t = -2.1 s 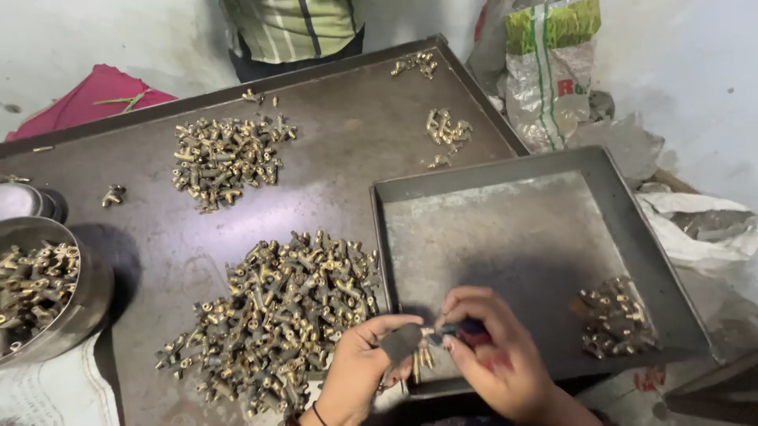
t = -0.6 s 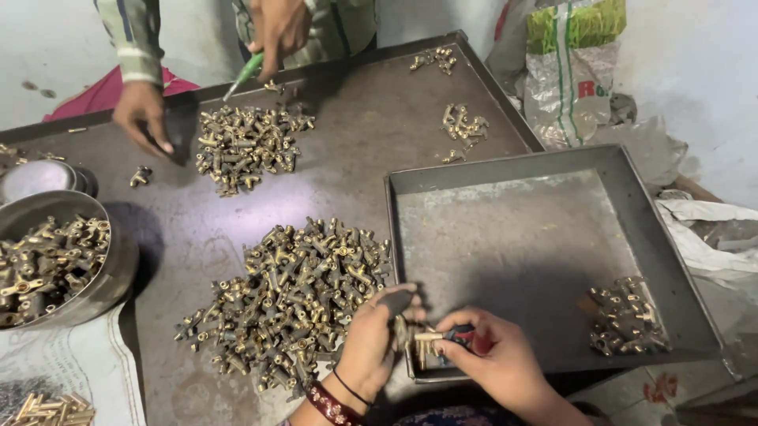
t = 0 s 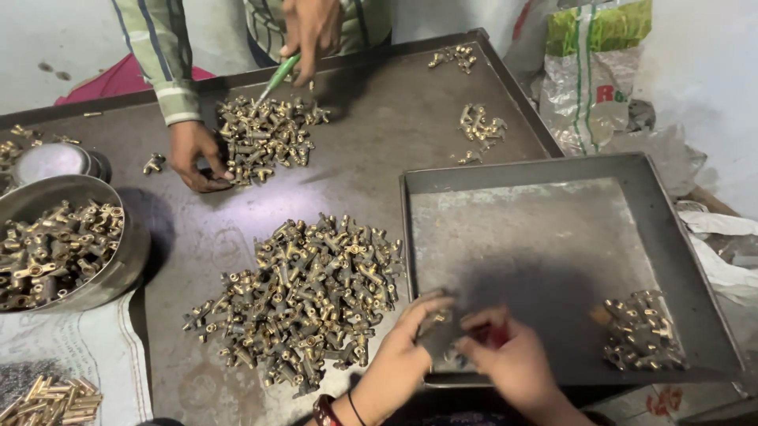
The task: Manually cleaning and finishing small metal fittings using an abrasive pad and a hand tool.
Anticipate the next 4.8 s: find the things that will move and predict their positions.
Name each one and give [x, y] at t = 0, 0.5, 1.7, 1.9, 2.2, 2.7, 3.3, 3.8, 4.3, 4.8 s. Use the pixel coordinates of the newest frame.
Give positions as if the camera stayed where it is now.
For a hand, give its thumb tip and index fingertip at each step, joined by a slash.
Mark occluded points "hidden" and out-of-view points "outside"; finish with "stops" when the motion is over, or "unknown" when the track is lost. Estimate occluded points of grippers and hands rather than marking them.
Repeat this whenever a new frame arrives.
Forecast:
red-handled pliers: [488, 335] [619, 270] [551, 329] [554, 325] [558, 316] [508, 345] [510, 371] [507, 342] [529, 344] [432, 325]
brass Y-shaped fitting: hidden hidden hidden hidden hidden [478, 305] [509, 345] [506, 319] [437, 323] [382, 318]
left hand: [445, 334]/[453, 303] [271, 281]/[267, 255] [434, 258]/[430, 264] [429, 264]/[429, 259] [436, 283]/[448, 254] [459, 313]/[470, 291] [530, 276]/[558, 281] [522, 304]/[536, 293] [443, 330]/[449, 314] [378, 278]/[389, 278]
right hand: [461, 345]/[467, 330] [622, 284]/[621, 266] [550, 346]/[546, 314] [551, 339]/[548, 309] [551, 328]/[552, 298] [490, 358]/[484, 343] [484, 396]/[473, 408] [486, 336]/[493, 340] [507, 345]/[492, 348] [446, 333]/[437, 319]

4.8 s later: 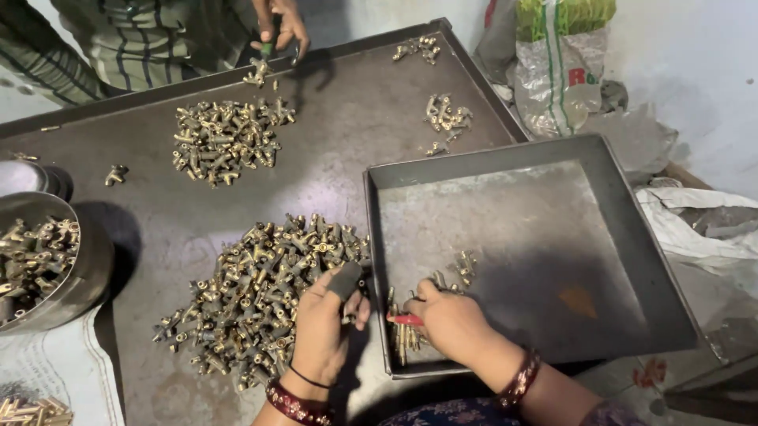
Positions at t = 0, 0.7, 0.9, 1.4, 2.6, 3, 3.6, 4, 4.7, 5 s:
red-handled pliers: [406, 319] [403, 297] [432, 309] [454, 352] [448, 354] [470, 361] [474, 326] [468, 313] [524, 321] [492, 341]
brass Y-shaped fitting: [352, 315] [356, 332] [367, 341] [403, 368] [406, 341] [421, 350] hidden hidden hidden hidden
brass Y-shaped fitting: hidden hidden hidden hidden hidden hidden hidden [432, 303] [443, 307] [467, 316]
left hand: [347, 275]/[358, 274] [358, 308]/[373, 297] [386, 319]/[392, 299] [416, 335]/[425, 339] [393, 319]/[406, 302] [428, 371]/[441, 353] [293, 294]/[265, 244] [440, 319]/[444, 292] [430, 294]/[438, 292] [446, 298]/[455, 286]
right hand: [420, 326]/[412, 313] [404, 307]/[403, 295] [415, 319]/[420, 300] [435, 347]/[439, 331] [434, 358]/[429, 338] [447, 362]/[430, 342] [471, 336]/[478, 322] [467, 330]/[475, 315] [513, 321]/[502, 293] [483, 356]/[475, 335]

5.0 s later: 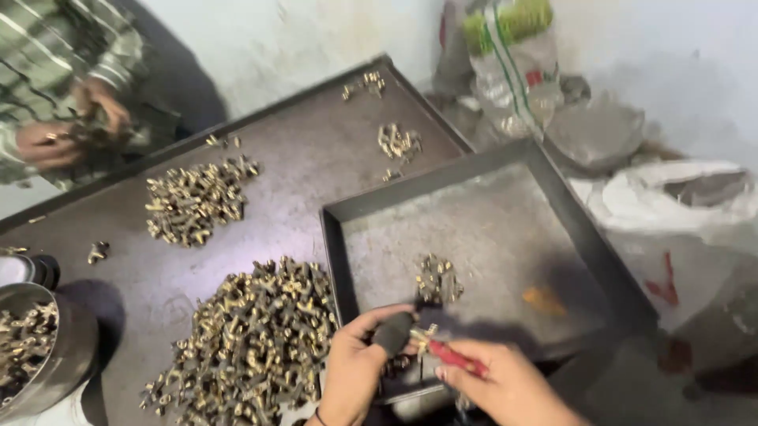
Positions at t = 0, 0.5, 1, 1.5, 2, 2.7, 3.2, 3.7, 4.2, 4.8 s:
red-handled pliers: [454, 357] [446, 363] [455, 343] [472, 368] [366, 327] [446, 315] [409, 396] [425, 359] [408, 372] [409, 393]
brass Y-shaped fitting: [420, 337] [427, 331] [438, 334] hidden hidden [372, 341] outside [344, 374] [351, 377] [372, 369]
left hand: [397, 323]/[407, 310] [435, 261]/[460, 246] [418, 328]/[428, 300] [347, 373]/[354, 346] [304, 357]/[327, 355] [371, 354]/[376, 333] [363, 390]/[376, 395] [328, 366]/[346, 364] [339, 342]/[357, 334] [374, 385]/[382, 356]
right hand: [444, 375]/[438, 354] [427, 391]/[420, 390] [437, 351]/[443, 345] [456, 388]/[452, 382] [379, 340]/[388, 334] [420, 305]/[421, 296] [390, 403]/[383, 384] [406, 359]/[399, 354] [390, 383]/[387, 369] [398, 393]/[379, 371]

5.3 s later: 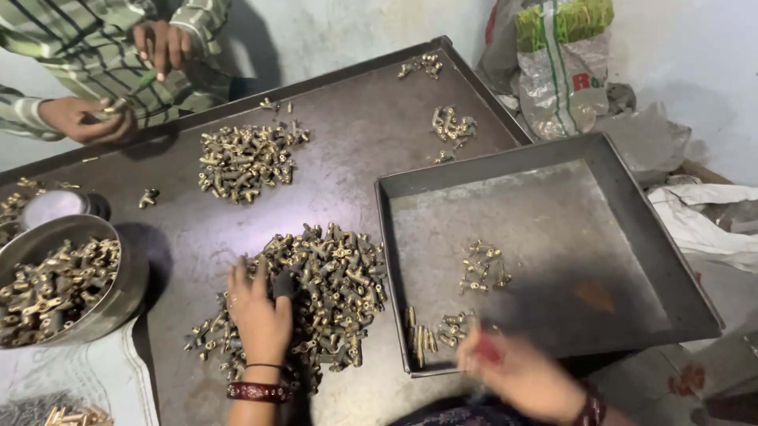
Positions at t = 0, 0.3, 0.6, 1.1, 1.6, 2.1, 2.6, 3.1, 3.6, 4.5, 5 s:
red-handled pliers: [484, 348] [507, 271] [476, 319] [458, 339] [415, 354] [420, 367] [460, 357] [427, 353] [434, 346] [516, 314] [436, 336]
brass Y-shaped fitting: hidden hidden [438, 320] [388, 307] [389, 337] [406, 324] [408, 332] [336, 308] [369, 348] [427, 340] [402, 371]
left hand: [277, 296]/[262, 260] [367, 291]/[372, 268] [426, 305]/[439, 291] [379, 306]/[384, 286] [378, 290]/[394, 308] [407, 278]/[425, 279] [390, 310]/[412, 312] [319, 273]/[343, 278] [371, 320]/[385, 305] [426, 351]/[432, 331] [413, 339]/[418, 344]
right hand: [466, 362]/[467, 365] [503, 286]/[517, 277] [448, 327]/[453, 319] [454, 364]/[439, 340] [433, 366]/[438, 358] [402, 389]/[416, 390] [448, 388]/[443, 388] [440, 348]/[434, 344] [451, 349]/[444, 338] [502, 307]/[496, 293] [437, 348]/[437, 331]

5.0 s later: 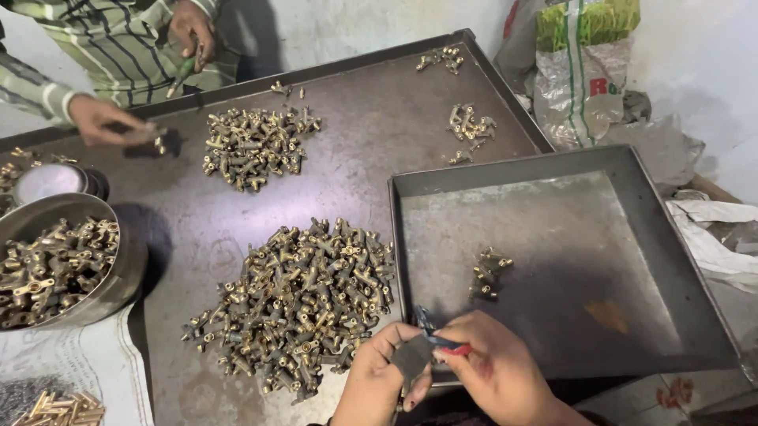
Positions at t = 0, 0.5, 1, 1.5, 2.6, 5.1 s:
red-handled pliers: [445, 343] [512, 336] [512, 346] [515, 342] [493, 346] hidden
brass Y-shaped fitting: [409, 376] [432, 337] [450, 356] [404, 370] [432, 345] hidden
left hand: [421, 345]/[426, 349] [416, 343]/[431, 318] [433, 355]/[440, 312] [411, 330]/[424, 315] [429, 363]/[443, 319] [437, 139]/[439, 127]
right hand: [446, 355]/[447, 338] [491, 339]/[478, 323] [482, 341]/[469, 331] [486, 343]/[479, 325] [467, 355]/[462, 338] unknown

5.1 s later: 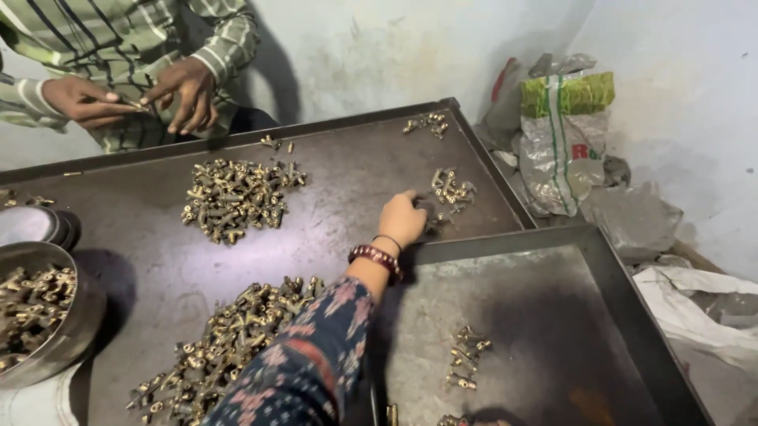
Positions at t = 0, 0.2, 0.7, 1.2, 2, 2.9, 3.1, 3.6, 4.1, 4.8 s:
red-handled pliers: hidden outside outside outside outside outside outside [405, 405] outside outside
brass Y-shaped fitting: hidden hidden hidden hidden outside outside outside [311, 402] outside outside
left hand: [419, 211]/[422, 197] [419, 251]/[431, 240] [409, 409]/[407, 407] outside/[473, 419] outside outside/[462, 408] outside [309, 370]/[327, 365] outside/[409, 424] outside

